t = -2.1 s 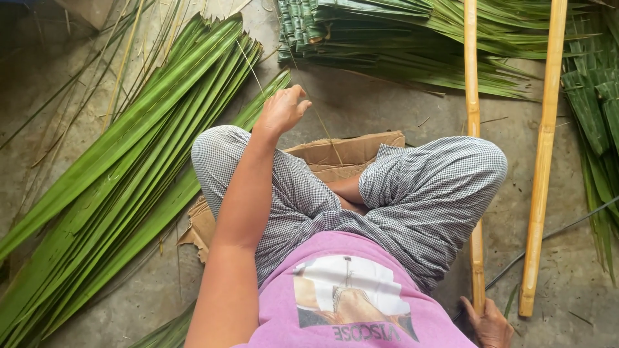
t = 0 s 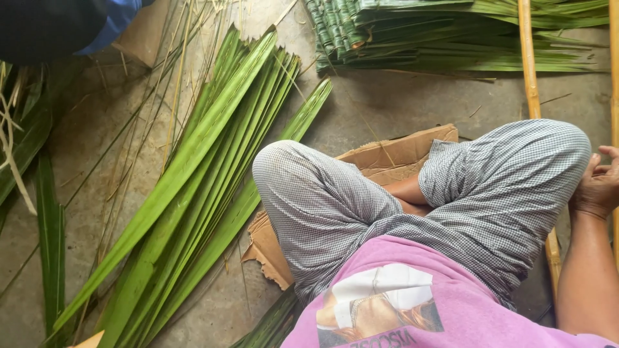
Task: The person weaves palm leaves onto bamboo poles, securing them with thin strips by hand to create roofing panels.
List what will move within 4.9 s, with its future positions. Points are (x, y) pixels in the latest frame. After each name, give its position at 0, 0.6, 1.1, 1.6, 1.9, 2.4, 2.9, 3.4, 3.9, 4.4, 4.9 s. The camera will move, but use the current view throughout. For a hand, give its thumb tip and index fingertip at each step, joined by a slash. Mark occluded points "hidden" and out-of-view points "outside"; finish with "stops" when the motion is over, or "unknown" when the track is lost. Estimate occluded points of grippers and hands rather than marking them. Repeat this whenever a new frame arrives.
long split bamboo slat: hidden hidden (33, 308) (43, 88) outside outside outside outside outside outside outside
right hand: (597, 152)/(601, 146) (586, 160)/(589, 150) (592, 141)/(596, 130) (481, 95)/(481, 92) (415, 94)/(413, 87) (413, 108)/(416, 98) (399, 122)/(402, 111) stops

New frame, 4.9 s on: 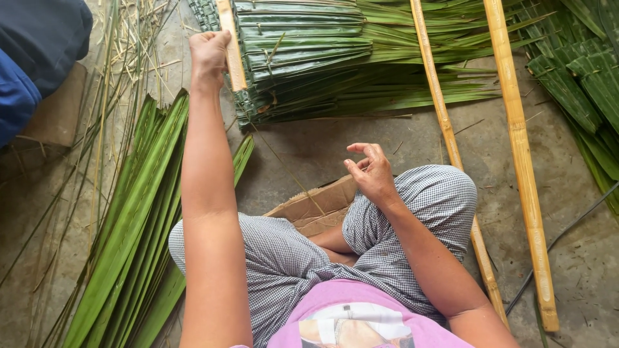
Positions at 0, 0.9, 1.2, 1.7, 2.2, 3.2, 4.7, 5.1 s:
long split bamboo slat: (225, 15) (372, 25) (407, 46) (435, 102) (438, 120) (488, 156) (484, 197) (487, 208)
left hand: (230, 34)/(230, 42) (417, 89)/(415, 78) (338, 120)/(340, 116) (280, 124)/(284, 121) (272, 126)/(276, 124) (275, 156)/(273, 149) (274, 160)/(268, 151) (274, 159)/(268, 151)
right hand: (347, 162)/(348, 150) (389, 61)/(397, 40) (454, 118)/(452, 101) (476, 251)/(484, 238) (480, 272)/(491, 258) (472, 150)/(486, 140) (514, 291)/(529, 279) (515, 291)/(534, 281)

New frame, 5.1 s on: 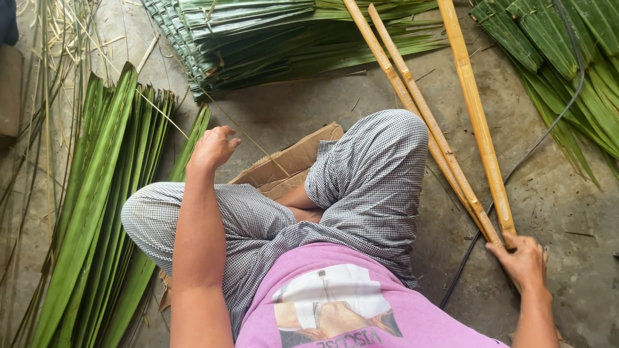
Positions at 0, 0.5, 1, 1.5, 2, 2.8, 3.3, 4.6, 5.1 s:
long split bamboo slat: (457, 169) (458, 164) (454, 153) (482, 135) (442, 126) (386, 117) (376, 122) (310, 144) (310, 144)
long green palm leaf: (95, 201) (95, 201) (95, 201) (95, 201) (95, 201) (95, 201) (95, 201) (59, 235) (23, 204)
left hand: (239, 140)/(233, 134) (235, 138)/(231, 130) (234, 138)/(230, 130) (236, 135)/(229, 128) (236, 134)/(229, 126) (237, 132)/(231, 123) (237, 131)/(233, 124) (75, 199)/(83, 199) (2, 165)/(11, 160)
right hand: (488, 244)/(505, 232) (431, 131)/(438, 121) (433, 115)/(437, 112) (458, 85)/(461, 78) (397, 60)/(396, 53) (353, 71)/(349, 67) (350, 92)/(348, 87) (320, 57)/(316, 47) (312, 61)/(308, 54)

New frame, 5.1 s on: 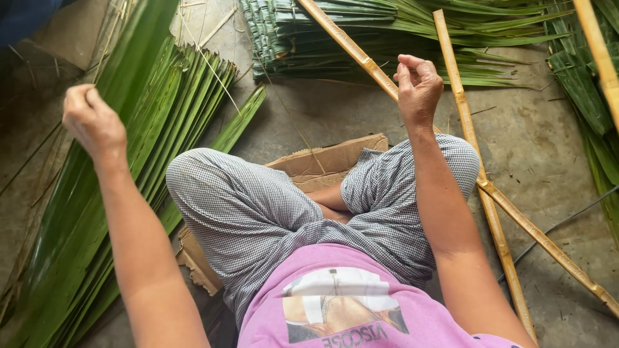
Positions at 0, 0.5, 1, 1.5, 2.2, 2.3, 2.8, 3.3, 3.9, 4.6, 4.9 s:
long green palm leaf: (102, 130) (248, 88) (277, 112) (261, 54) (260, 53) (262, 53) (265, 53) (268, 51) (272, 50) (303, 31) (275, 66)
long green palm leaf: hidden hidden hidden hidden (105, 192) (105, 192) (105, 192) (109, 186) (109, 187) (77, 189) (49, 147)
left hand: (89, 90)/(97, 87) (259, 63)/(262, 64) (297, 96)/(293, 86) (129, 146)/(125, 147) (147, 173)/(129, 169) (148, 171)/(115, 166) (149, 175)/(125, 175) (126, 164)/(130, 174) (151, 165)/(131, 155) (73, 165)/(70, 175) (47, 126)/(41, 123)
right hand: (401, 64)/(399, 57) (378, 82)/(373, 83) (385, 85)/(372, 95) (403, 82)/(390, 81) (403, 78)/(392, 78) (404, 79)/(393, 80) (406, 77)/(394, 75) (409, 74)/(396, 71) (411, 74)/(396, 72) (434, 71)/(414, 67) (425, 72)/(412, 65)

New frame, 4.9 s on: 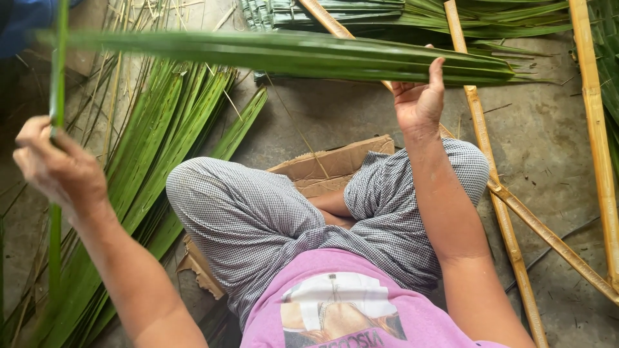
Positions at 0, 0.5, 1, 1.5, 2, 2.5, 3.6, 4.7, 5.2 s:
long split bamboo slat: (448, 135) (448, 135) (448, 135) (448, 135) (448, 135) (448, 135) (451, 126) (517, 127) (519, 176)
long green palm leaf: (280, 55) (290, 109) (278, 118) (276, 120) (281, 121) (292, 119) (275, 87) (291, 69) (304, 87)
long green palm leaf: (56, 145) (282, 89) (283, 95) (286, 95) (291, 97) (296, 100) (267, 77) (286, 57) (299, 78)
left hand: (53, 124)/(47, 121) (327, 83)/(317, 34) (335, 77)/(335, 45) (337, 81)/(338, 50) (329, 83)/(327, 66) (306, 109)/(303, 97) (293, 53)/(287, 46) (298, 48)/(294, 38) (327, 52)/(323, 44)
right hand: (441, 57)/(427, 50) (375, 67)/(366, 72) (355, 74)/(346, 74) (356, 72)/(349, 74) (364, 65)/(362, 71) (370, 65)/(369, 65) (369, 64)/(368, 38) (397, 48)/(399, 30) (400, 93)/(401, 83)

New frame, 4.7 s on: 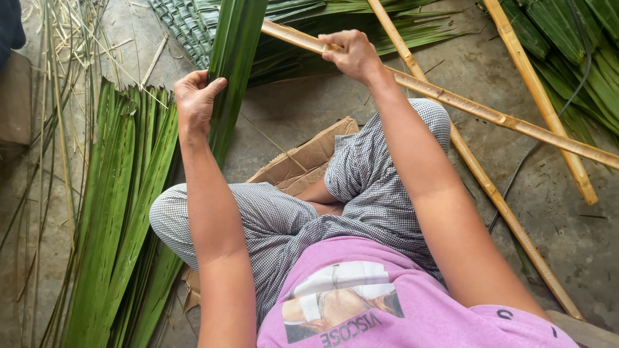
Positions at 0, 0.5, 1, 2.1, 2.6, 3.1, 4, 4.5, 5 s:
long split bamboo slat: (450, 99) (466, 141) (467, 134) (438, 159) (430, 163) (431, 162) (423, 162) stops
long green palm leaf: (227, 102) (246, 115) (259, 118) (271, 148) (256, 141) (260, 136) (258, 126) stops
long green palm leaf: (219, 92) (238, 107) (250, 110) (259, 141) (245, 135) (247, 130) (245, 121) stops
left hand: (228, 80)/(221, 72) (258, 76)/(252, 70) (280, 89)/(272, 80) (283, 128)/(274, 118) (256, 126)/(251, 120) (261, 117)/(257, 111) (253, 124)/(257, 136) (247, 125)/(235, 127) (250, 100)/(249, 136)
right hand: (323, 56)/(319, 39) (339, 95)/(337, 86) (342, 84)/(348, 86) (298, 87)/(309, 91) (253, 86)/(261, 87) (262, 81)/(267, 78) (247, 85)/(251, 84) (249, 88)/(255, 88) (247, 88)/(255, 88)

